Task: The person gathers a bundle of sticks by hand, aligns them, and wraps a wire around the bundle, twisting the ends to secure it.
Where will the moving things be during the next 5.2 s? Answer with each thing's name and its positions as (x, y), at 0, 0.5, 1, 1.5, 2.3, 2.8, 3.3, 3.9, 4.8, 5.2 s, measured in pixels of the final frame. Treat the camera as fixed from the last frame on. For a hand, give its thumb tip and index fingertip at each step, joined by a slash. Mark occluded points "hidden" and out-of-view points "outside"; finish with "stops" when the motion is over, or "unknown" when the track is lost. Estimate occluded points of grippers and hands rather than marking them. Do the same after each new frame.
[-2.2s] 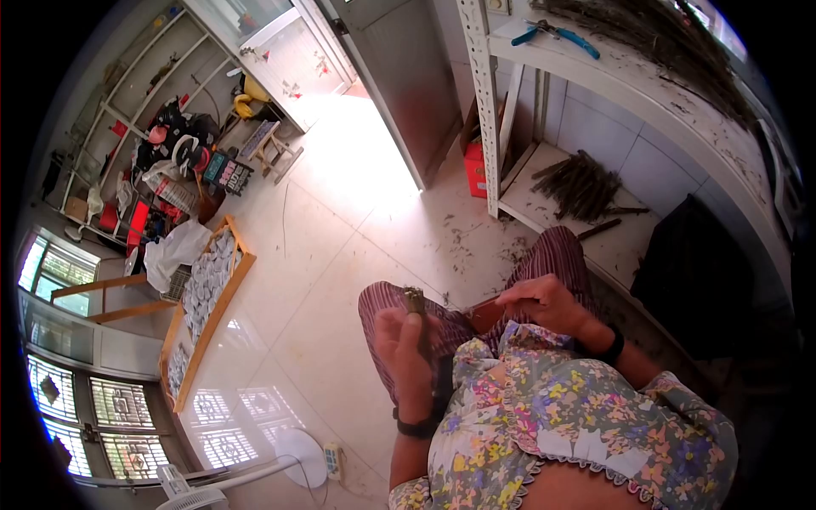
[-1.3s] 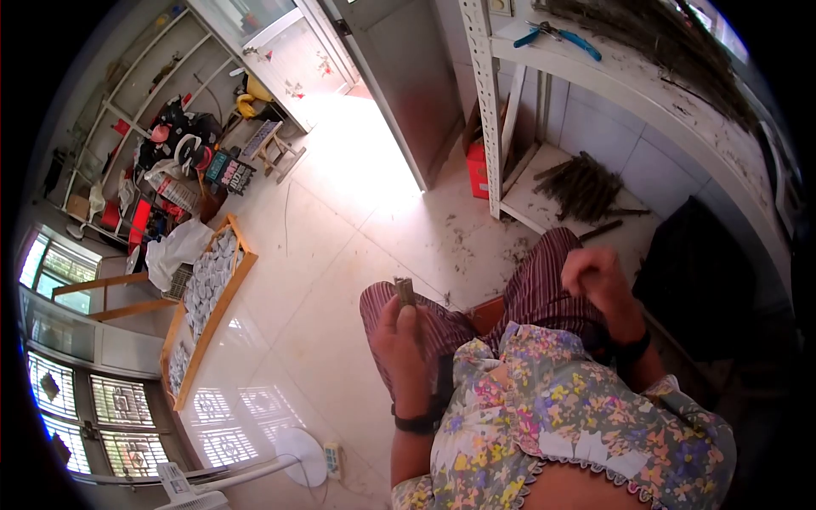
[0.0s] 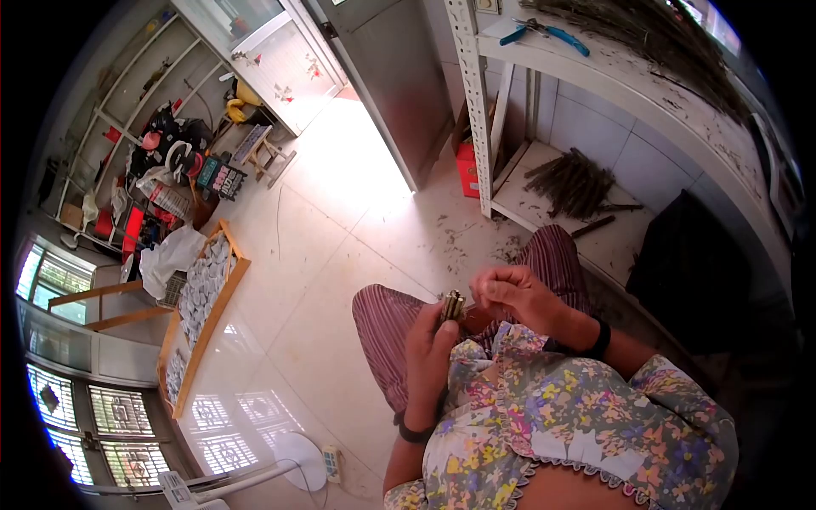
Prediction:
bundle of thin sticks: (450, 310) (455, 314) (447, 314) (436, 311) (424, 306) (421, 307) (427, 303) (421, 311) (399, 312) (419, 305)
left hand: (453, 324)/(451, 307) (457, 331)/(456, 311) (452, 330)/(447, 309) (445, 323)/(435, 305) (431, 315)/(428, 306) (424, 315)/(430, 304) (432, 312)/(434, 302) (429, 315)/(428, 306) (376, 306)/(408, 294) (401, 300)/(431, 283)
right hand: (488, 286)/(487, 303) (514, 262)/(517, 288) (508, 267)/(516, 294) (510, 268)/(523, 290) (506, 263)/(520, 286) (504, 261)/(520, 282) (507, 260)/(521, 283) (508, 270)/(517, 290) (503, 266)/(508, 287) (480, 272)/(491, 280)

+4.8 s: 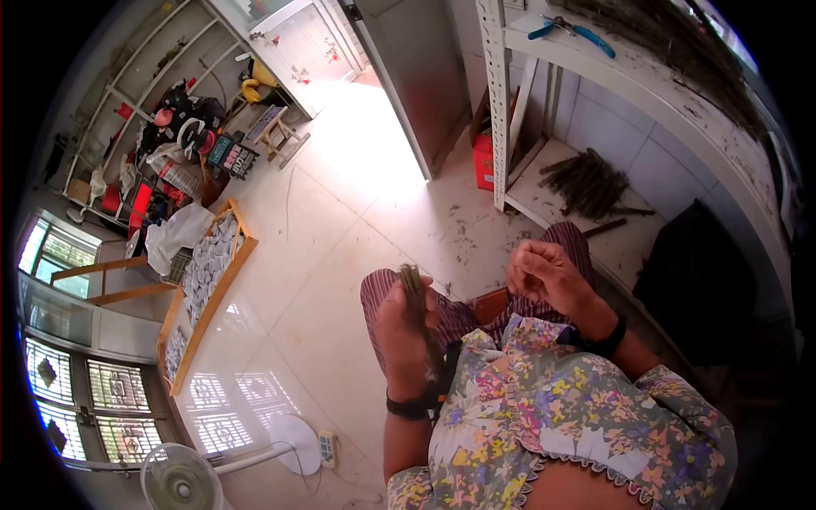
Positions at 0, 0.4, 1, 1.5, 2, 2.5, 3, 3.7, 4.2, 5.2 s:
bundle of thin sticks: (414, 296) (437, 289) (437, 292) (435, 290) (445, 332) (460, 297) (476, 325) (439, 339) (450, 288) (493, 313)
thin tying wire: hidden hidden (471, 265) (473, 274) (495, 300) (473, 307) (486, 311) (481, 299) (478, 291) (489, 310)
left hand: (391, 288)/(424, 278) (419, 282)/(449, 268) (422, 282)/(452, 283) (428, 286)/(441, 284) (491, 325)/(486, 304) (463, 304)/(455, 283) (480, 336)/(481, 313) (487, 331)/(487, 317) (448, 304)/(454, 281) (481, 328)/(493, 305)
right hand: (522, 256)/(526, 277) (501, 260)/(510, 268) (493, 254)/(492, 263) (497, 275)/(500, 285) (489, 288)/(487, 285) (489, 316)/(485, 313) (490, 298)/(488, 296) (497, 303)/(498, 298) (505, 290)/(498, 297) (498, 329)/(475, 264)

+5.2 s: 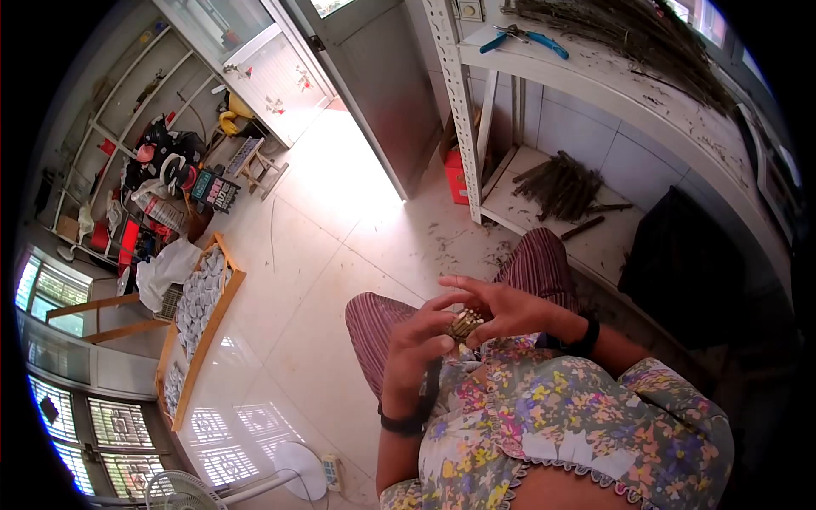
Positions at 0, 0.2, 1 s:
left hand: (448, 342)/(459, 319) (449, 340)/(457, 318) (443, 331)/(446, 308)
right hand: (469, 341)/(442, 281) (471, 343)/(444, 273) (461, 324)/(437, 288)

